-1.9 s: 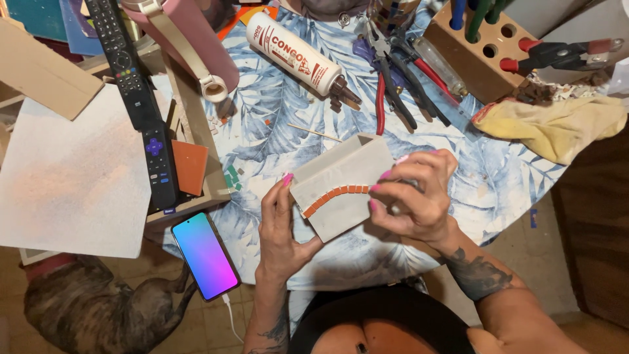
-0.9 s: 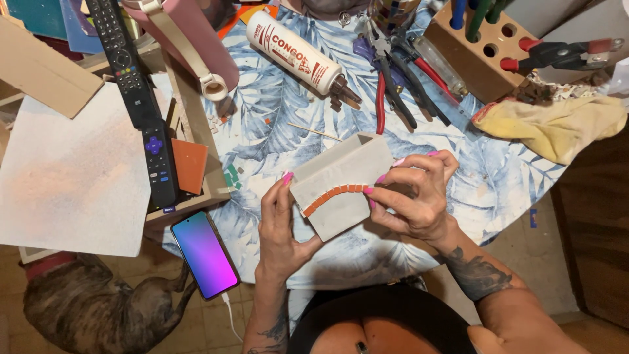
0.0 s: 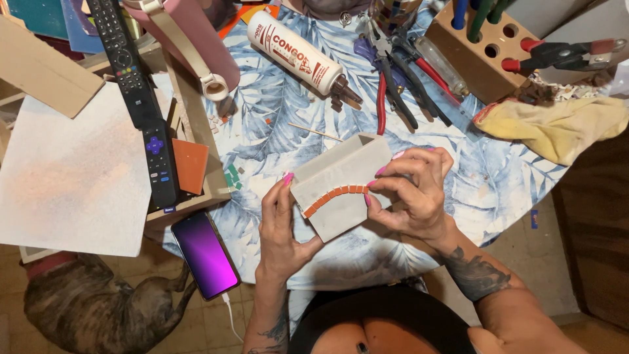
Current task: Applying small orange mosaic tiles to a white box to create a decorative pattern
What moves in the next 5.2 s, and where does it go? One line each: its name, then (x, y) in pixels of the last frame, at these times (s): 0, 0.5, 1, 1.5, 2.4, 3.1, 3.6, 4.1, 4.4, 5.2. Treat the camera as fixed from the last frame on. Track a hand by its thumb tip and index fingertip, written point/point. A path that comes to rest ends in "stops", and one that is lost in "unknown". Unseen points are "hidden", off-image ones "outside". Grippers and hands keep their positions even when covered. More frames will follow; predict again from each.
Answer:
white rectangular box: (344, 188) (345, 188) (351, 192) (347, 196) (343, 204) (348, 200) (351, 196) (353, 190) stops
small orange mosaic tile: (366, 190) (366, 190) (367, 193) (365, 199) (359, 206) (363, 201) (366, 197) (372, 192) stops
left hand: (331, 227)/(287, 179) (332, 227)/(288, 180) (332, 232)/(290, 184) (321, 237)/(283, 191) (313, 244)/(276, 196) (313, 242)/(280, 195) (327, 236)/(286, 191) (339, 230)/(294, 182) stops
right hand: (364, 191)/(372, 186) (365, 191)/(373, 186) (359, 140)/(356, 117) (219, 146)/(209, 138) (214, 144)/(220, 136) (413, 132)/(407, 125) (431, 184)/(439, 178) (381, 198)/(383, 193) stops

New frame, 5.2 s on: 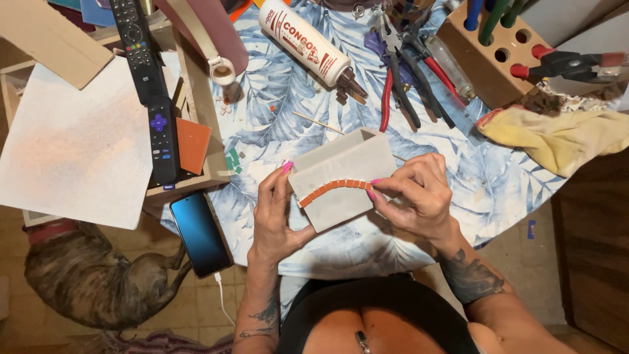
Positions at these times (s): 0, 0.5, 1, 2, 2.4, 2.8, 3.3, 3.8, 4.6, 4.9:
white rectangular box: (344, 179) (345, 179) (344, 180) (344, 179) (345, 180) (342, 180) (338, 189) stops
small orange mosaic tile: (363, 184) (364, 185) (363, 185) (363, 185) (362, 183) (358, 186) (353, 191) stops
small orange mosaic tile: (370, 186) (370, 186) (370, 186) (370, 186) (368, 185) (364, 187) (358, 192) stops
left hand: (327, 217)/(286, 169) (329, 219)/(287, 169) (328, 220)/(287, 169) (326, 218)/(287, 169) (327, 218)/(286, 168) (321, 220)/(285, 173) (310, 225)/(277, 177) (302, 230)/(270, 179) stops
right hand: (371, 187)/(375, 185) (371, 187)/(375, 185) (371, 186)/(376, 186) (370, 186)/(374, 185) (404, 176)/(411, 157) (281, 115)/(270, 103) (214, 125)/(216, 107) (215, 118)/(216, 107) (291, 72)/(299, 91) (400, 77)/(391, 92)

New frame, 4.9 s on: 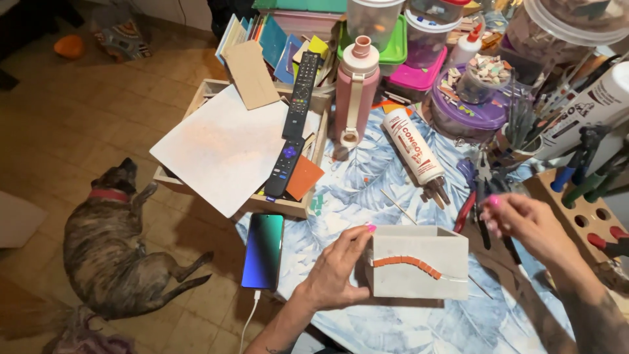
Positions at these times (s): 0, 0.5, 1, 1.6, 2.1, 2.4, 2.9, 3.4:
left hand: (367, 283)/(371, 228) (383, 281)/(374, 231) (389, 283)/(379, 228) (388, 283)/(380, 228) (392, 288)/(380, 230) (392, 289)/(379, 229) (389, 288)/(379, 229) (387, 285)/(380, 230)
right hand: (494, 200)/(480, 207) (488, 281)/(497, 273) (452, 279)/(458, 272) (452, 276)/(457, 276) (458, 275)/(462, 275) (456, 275)/(461, 274) (455, 275)/(460, 274) (472, 296)/(474, 289)

